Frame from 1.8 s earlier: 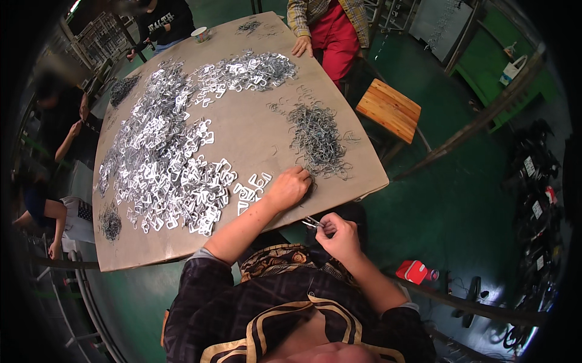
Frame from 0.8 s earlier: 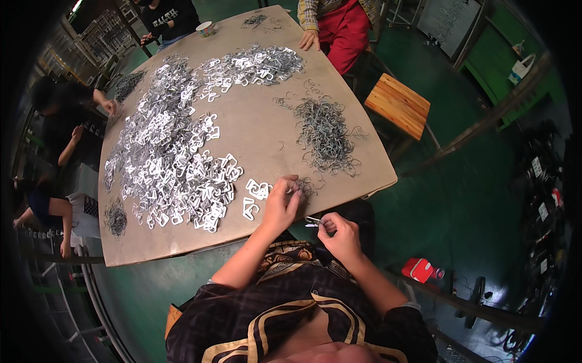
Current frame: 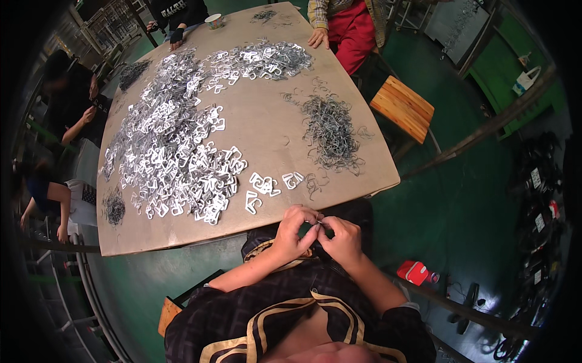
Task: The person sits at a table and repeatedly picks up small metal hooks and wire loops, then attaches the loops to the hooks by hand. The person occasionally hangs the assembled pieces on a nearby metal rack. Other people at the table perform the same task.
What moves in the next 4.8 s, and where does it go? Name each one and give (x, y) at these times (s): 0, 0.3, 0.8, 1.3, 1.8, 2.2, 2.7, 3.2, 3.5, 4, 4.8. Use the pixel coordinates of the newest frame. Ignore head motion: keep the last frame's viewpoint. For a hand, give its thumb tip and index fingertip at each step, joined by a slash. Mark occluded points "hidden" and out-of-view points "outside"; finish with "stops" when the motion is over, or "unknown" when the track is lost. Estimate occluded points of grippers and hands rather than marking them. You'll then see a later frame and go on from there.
chain of linked metal hooks and wire loops: (318, 223) (311, 223) (309, 224) (307, 222) (311, 217) (316, 215) (319, 216) (312, 217) (314, 214) (314, 214) (308, 222)
flat silver metal hook: (296, 178) (296, 178) (290, 176) (287, 172) (307, 205) (315, 209) hidden hidden hidden hidden hidden
thin gray wire loop: hidden hidden hidden hidden hidden hidden hidden (284, 174) (300, 179) (313, 210) hidden
left hand: (315, 227)/(312, 223) (309, 230)/(306, 225) (308, 231)/(305, 226) (307, 228)/(303, 224) (310, 222)/(307, 218) (310, 224)/(309, 217) (306, 149)/(301, 145) (283, 173)/(281, 170) (297, 183)/(296, 179) (311, 218)/(309, 214) (304, 228)/(300, 223)
right hand: (320, 226)/(324, 223) (323, 198)/(321, 190) (303, 182)/(297, 176) (302, 176)/(294, 168) (318, 207)/(310, 196) (326, 212)/(320, 202) (329, 218)/(323, 207) (322, 220)/(316, 209) (322, 216)/(322, 199) (317, 220)/(318, 200) (296, 183)/(295, 174)

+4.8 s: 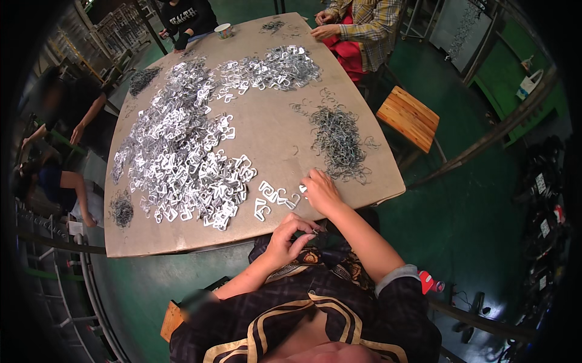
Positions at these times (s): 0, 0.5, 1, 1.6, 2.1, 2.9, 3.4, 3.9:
chain of linked metal hooks and wire loops: (316, 231) (318, 225) (323, 225) (329, 228) (325, 223) (317, 235) (308, 237) (315, 229)
flat silver metal hook: (303, 188) (314, 202) (324, 218) hidden hidden hidden hidden hidden
flat silver metal hook: (291, 201) (291, 201) (291, 201) (291, 201) (291, 201) (291, 201) (301, 204) (326, 222)
thin gray wire loop: hidden hidden hidden (323, 166) (313, 198) hidden hidden hidden
left hand: (312, 237)/(309, 232) (316, 230)/(312, 227) (321, 235)/(318, 229) (322, 172)/(319, 171) (310, 200)/(310, 198) (313, 240)/(315, 236) (304, 241)/(305, 235) (312, 240)/(315, 232)
right hand: (304, 193)/(304, 185) (321, 205)/(319, 197) (329, 223)/(330, 218) (337, 227)/(337, 223) (333, 227)/(336, 213) (310, 216)/(312, 200) (299, 210)/(300, 203) (328, 231)/(324, 209)

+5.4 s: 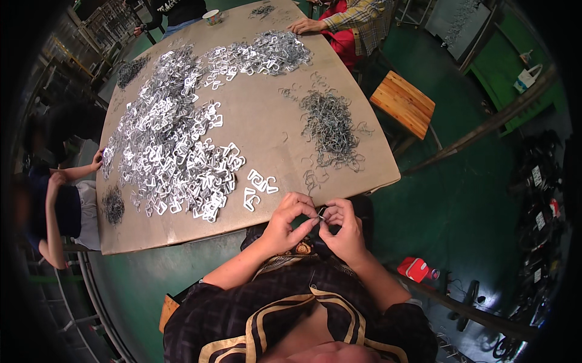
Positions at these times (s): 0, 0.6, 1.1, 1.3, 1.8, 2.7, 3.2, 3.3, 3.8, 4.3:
chain of linked metal hooks and wire loops: (320, 217) (308, 232) (304, 229) (303, 223) (307, 215) (315, 219) (317, 220) (314, 220) stops
flat silver metal hook: (267, 186) (267, 186) (272, 183) (283, 173) (304, 201) hidden hidden hidden hidden hidden
left hand: (313, 223)/(312, 216) (308, 234)/(308, 232) (302, 232)/(303, 229) (301, 226)/(301, 224) (301, 220)/(301, 214) (308, 163)/(310, 158) (317, 164)/(318, 161) (332, 168)/(332, 166) (318, 141)/(319, 136) (322, 169)/(329, 167)
right hand: (321, 223)/(328, 203) (288, 197)/(289, 183) (278, 192)/(279, 193) (289, 174)/(292, 172) (315, 206)/(315, 203) (326, 219)/(326, 215) (326, 223)/(326, 218) (324, 224)/(323, 219) stops

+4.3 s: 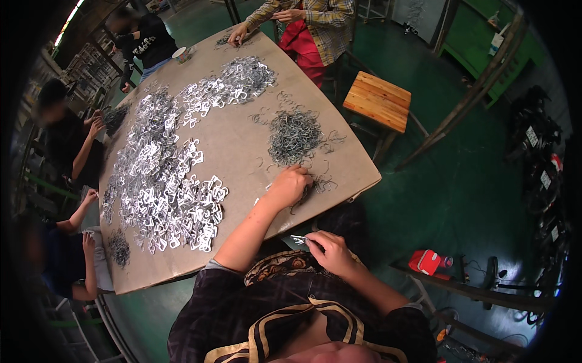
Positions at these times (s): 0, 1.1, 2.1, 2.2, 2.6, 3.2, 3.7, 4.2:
thin gray wire loop: hidden (327, 182) (303, 224) (303, 225) hidden hidden hidden hidden
left hand: (301, 185)/(308, 182) (324, 185)/(323, 183) (301, 234)/(297, 229) (301, 237)/(298, 232) (299, 240)/(296, 237) (296, 248)/(291, 247) (296, 247)/(293, 243) (295, 245)/(292, 242)
right hand: (309, 242)/(308, 237) (309, 242)/(308, 235) (311, 237)/(311, 231) (310, 237)/(310, 232) (309, 240)/(309, 236) (282, 206)/(287, 200) (281, 204)/(284, 203) (278, 198)/(279, 198)

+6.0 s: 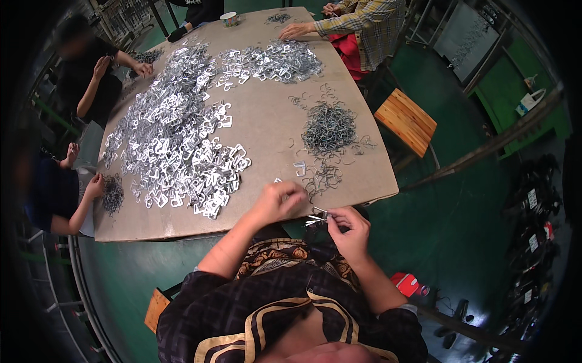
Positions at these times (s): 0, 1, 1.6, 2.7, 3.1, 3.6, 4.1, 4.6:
chain of linked metal hooks and wire loops: (316, 218) (331, 213) (332, 213) (527, 303) (501, 357) hidden hidden hidden
thin gray wire loop: (306, 197) (333, 201) hidden hidden hidden hidden hidden hidden
left hand: (302, 198)/(302, 194) (328, 210)/(325, 205) (327, 211)/(327, 207) (307, 196)/(307, 188) stops
right hand: (330, 217)/(330, 212) (338, 215)/(345, 203) (332, 215)/(341, 208) unknown

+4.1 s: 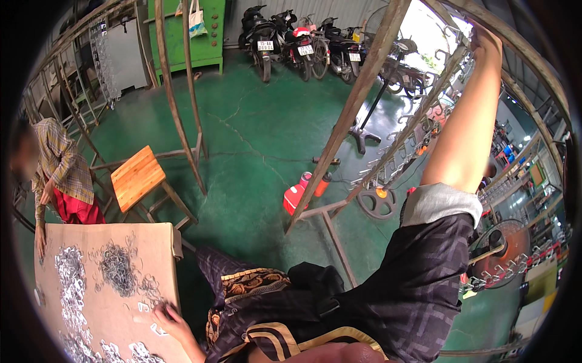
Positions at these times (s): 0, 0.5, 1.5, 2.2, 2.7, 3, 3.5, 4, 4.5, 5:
flat silver metal hook: (144, 307) (144, 307) (144, 307) (145, 305) (146, 303) (147, 302) (150, 319) (150, 320) (147, 325) (157, 328)
thin gray wire loop: hidden hidden hidden (143, 287) (153, 317) (154, 322) (152, 324) (153, 324) (152, 325) (154, 334)
left hand: (166, 307)/(162, 305) (167, 307)/(163, 305) (158, 310)/(154, 309) (145, 290)/(145, 290) (155, 319)/(152, 318) (155, 323)/(156, 324) (155, 324)/(155, 325) (156, 325)/(155, 325) (153, 326)/(153, 327) (154, 337)/(154, 339)
right hand: (467, 13)/(471, 22) (467, 18)/(469, 24) (253, 57)/(248, 49) (167, 280)/(167, 273) (155, 303)/(145, 296) (152, 303)/(148, 300) (159, 310)/(152, 313) (155, 310)/(150, 310) (159, 324)/(141, 320) (165, 321)/(157, 317)

